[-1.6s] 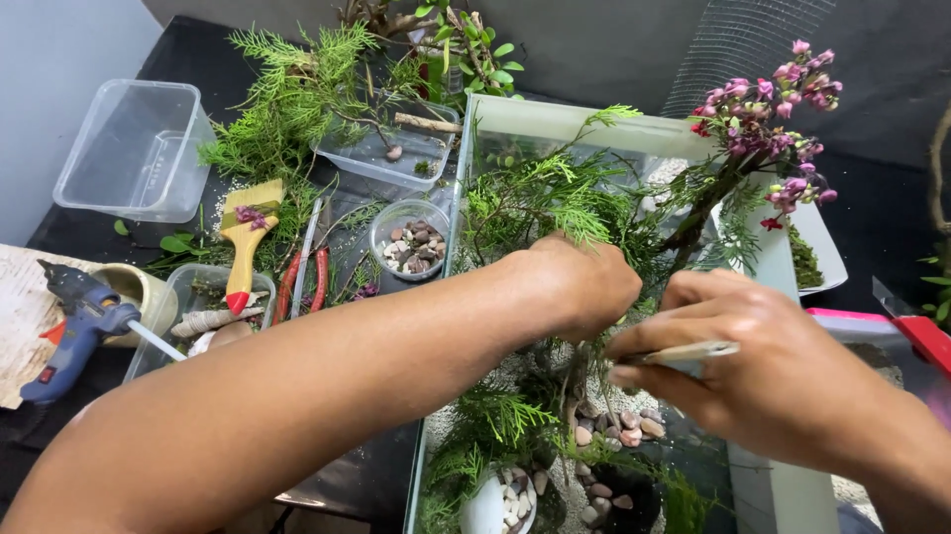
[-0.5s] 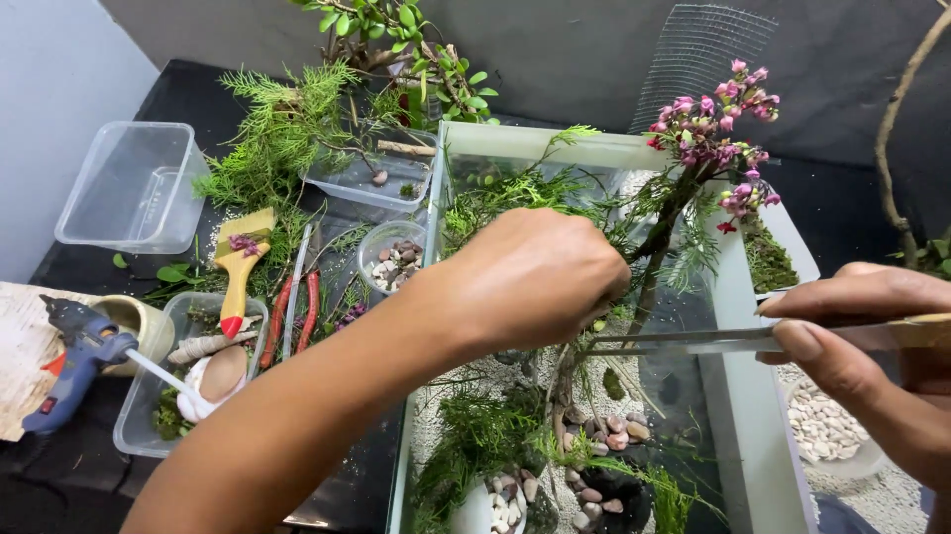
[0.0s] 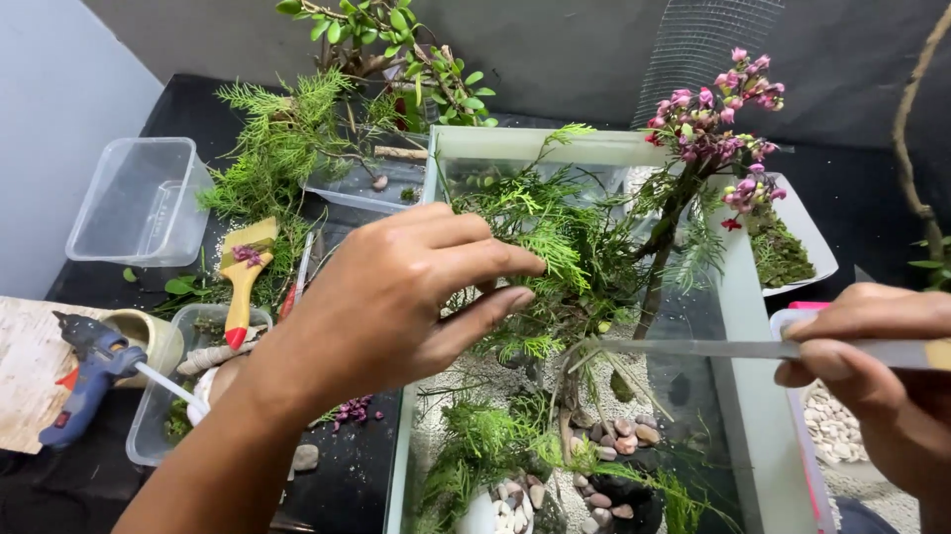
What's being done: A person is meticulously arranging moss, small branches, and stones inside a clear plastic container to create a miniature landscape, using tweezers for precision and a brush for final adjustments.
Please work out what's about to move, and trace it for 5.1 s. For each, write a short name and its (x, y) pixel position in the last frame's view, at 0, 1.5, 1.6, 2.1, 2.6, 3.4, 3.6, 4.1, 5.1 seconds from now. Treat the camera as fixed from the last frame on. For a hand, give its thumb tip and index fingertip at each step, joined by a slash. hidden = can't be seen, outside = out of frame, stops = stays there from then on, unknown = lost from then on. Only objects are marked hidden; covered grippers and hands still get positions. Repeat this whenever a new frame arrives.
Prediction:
long metal tweezers: (773, 350) (555, 362) (547, 362) (600, 355) (585, 365) (583, 354) (586, 341) (627, 344) (593, 298)
left hand: (524, 303)/(537, 272) (556, 302)/(570, 240) (553, 302)/(570, 239) (551, 314)/(569, 235) (554, 319)/(569, 235) (539, 313)/(563, 241) (547, 317)/(541, 300) (480, 411)/(447, 420) (542, 408)/(518, 414)
right hand: (815, 344)/(788, 333) (522, 370)/(532, 369) (520, 372)/(529, 370) (568, 364)/(567, 349) (558, 371)/(573, 374) (555, 363)/(563, 354) (558, 359)/(551, 334) (592, 365)/(608, 352) (562, 302)/(572, 306)

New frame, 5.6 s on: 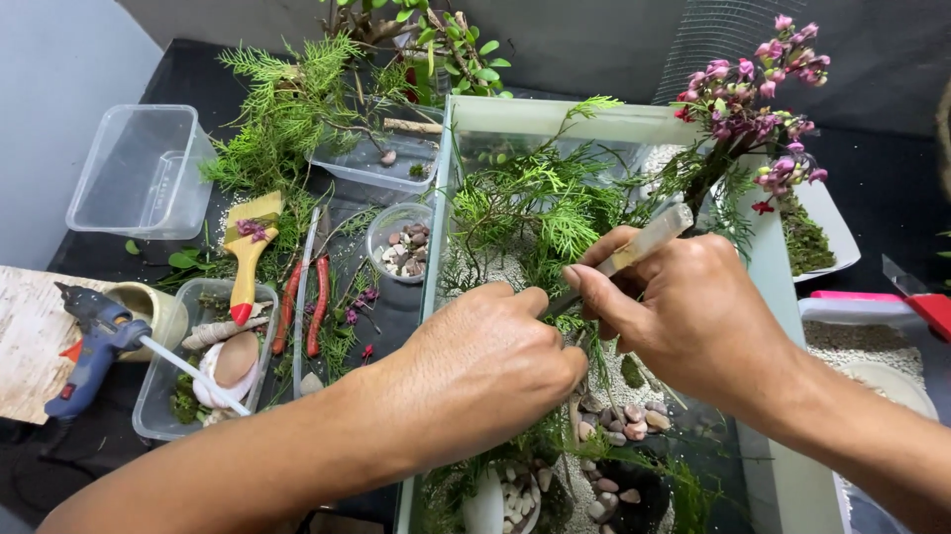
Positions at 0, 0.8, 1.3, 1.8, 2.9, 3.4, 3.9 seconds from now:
long metal tweezers: (597, 270) (601, 262) (569, 258) (562, 262) (740, 270) (729, 307) (628, 340)
left hand: (549, 372)/(531, 379) (548, 374)/(532, 382) (540, 374)/(535, 377) (536, 368)/(530, 371) (513, 410)/(512, 366) (502, 348)/(485, 332) (501, 334)/(480, 336)
right hand: (568, 272)/(580, 285) (573, 261)/(587, 281) (539, 266)/(540, 267) (531, 271)/(532, 274) (719, 245)/(714, 257) (709, 299)/(701, 307) (621, 354)/(608, 339)

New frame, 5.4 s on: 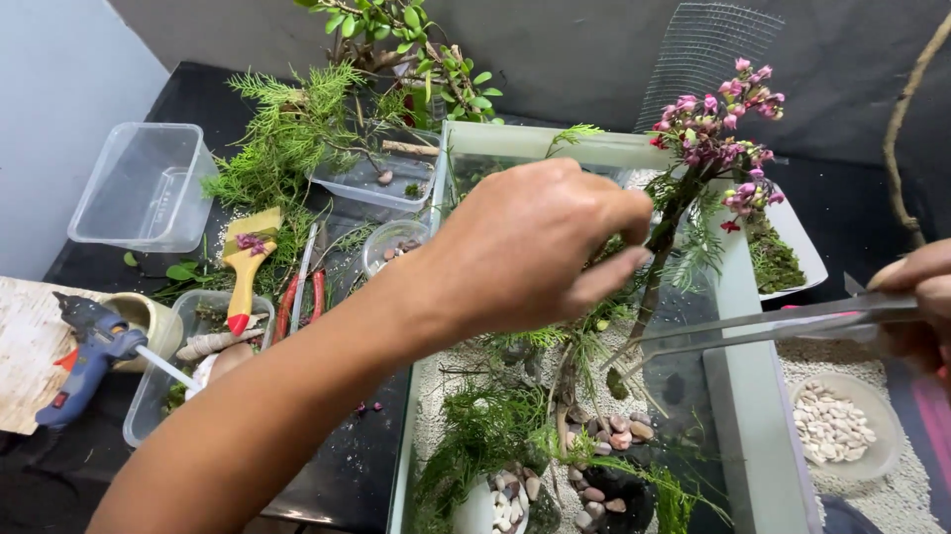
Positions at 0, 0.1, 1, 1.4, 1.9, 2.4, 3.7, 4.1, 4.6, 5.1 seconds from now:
long metal tweezers: (847, 313) (855, 312) (881, 309) (768, 304) (639, 272) (653, 283) outside (938, 137) (898, 143) outside
left hand: (643, 263)/(625, 251) (674, 266)/(654, 247) (715, 285)/(732, 199) (681, 183)/(670, 182) (669, 173)/(650, 186) (664, 176)/(648, 189) (666, 176)/(648, 185) (671, 190)/(653, 195) (670, 192)/(656, 194) (668, 174)/(658, 176)

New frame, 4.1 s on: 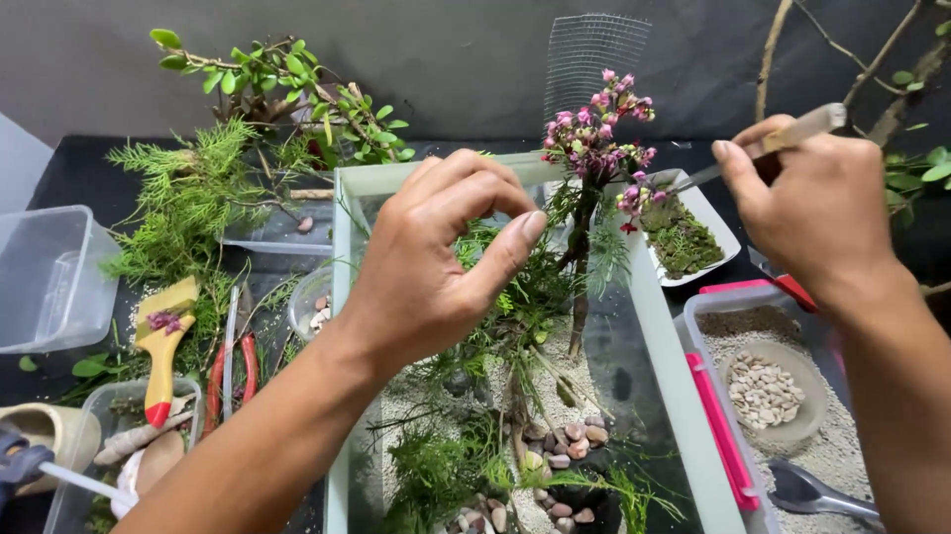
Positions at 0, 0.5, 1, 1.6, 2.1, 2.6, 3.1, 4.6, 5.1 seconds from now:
long metal tweezers: (736, 157) (724, 165) (819, 239) (748, 378) (728, 380) (735, 366) (730, 366) (731, 355) (731, 355)
white paper tray of moss: (681, 233) (681, 233) (681, 233) (681, 233) (681, 233) (681, 233) (681, 233) (670, 224) (679, 213)
left hand: (537, 224)/(529, 227) (539, 226)/(532, 226) (522, 216)/(520, 214) (523, 220)/(517, 217) (522, 216)/(516, 218) (527, 223)/(522, 219) (527, 223)/(522, 222) (513, 211)/(512, 212) (513, 215)/(515, 219)
right hand: (722, 146)/(743, 151) (720, 156)/(747, 161) (793, 275)/(786, 345) (726, 384)/(750, 362) (733, 398)/(738, 394) (758, 420)/(750, 415) (734, 449)/(725, 385) (701, 207)/(692, 219) (723, 199)/(703, 205)

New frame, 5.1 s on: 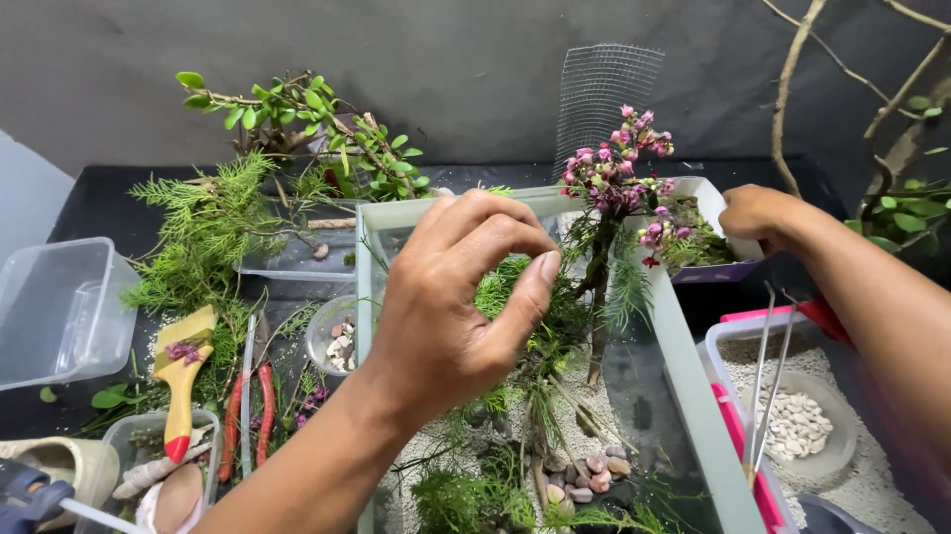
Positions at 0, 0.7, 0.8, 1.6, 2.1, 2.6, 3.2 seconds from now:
white paper tray of moss: (695, 233) (717, 228) (733, 231) (872, 400) (538, 419) (510, 367) (507, 365)
left hand: (549, 258)/(549, 259) (546, 257)/(543, 256) (543, 255)/(543, 256) (500, 223)/(506, 232) (437, 286)/(487, 245) (409, 292)/(397, 223) (419, 287)/(406, 219)
right hand: (740, 218)/(719, 224) (774, 225)/(742, 224) (783, 226)/(761, 229) (876, 301)/(844, 282) (523, 258)/(513, 246) (643, 248)/(637, 226) (796, 429)/(751, 395)

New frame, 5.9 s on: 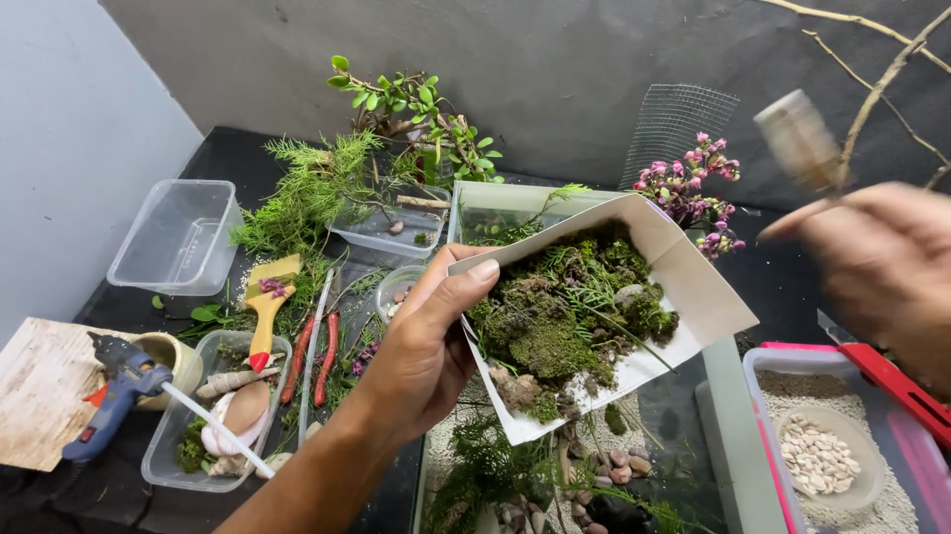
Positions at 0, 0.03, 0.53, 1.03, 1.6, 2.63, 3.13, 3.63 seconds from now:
long metal tweezers: (840, 208) (819, 225) (768, 304) (732, 238) (699, 178) (770, 392) (747, 401) (759, 378)
white paper tray of moss: (587, 311) (586, 311) (585, 324) (547, 286) (530, 270) (559, 288) (552, 280) (553, 283)
left hand: (496, 272)/(492, 276) (497, 272)/(492, 276) (499, 269)/(492, 280) (464, 229)/(497, 205) (448, 235)/(488, 186) (510, 338)/(482, 229) (509, 324)/(477, 219) (513, 329)/(480, 225)
right hand: (773, 232)/(740, 249) (773, 232)/(740, 249) (713, 290)/(759, 334) (658, 214)/(718, 245) (625, 168)/(698, 192) (865, 402)/(880, 433) (803, 448)/(746, 416) (866, 408)/(785, 353)

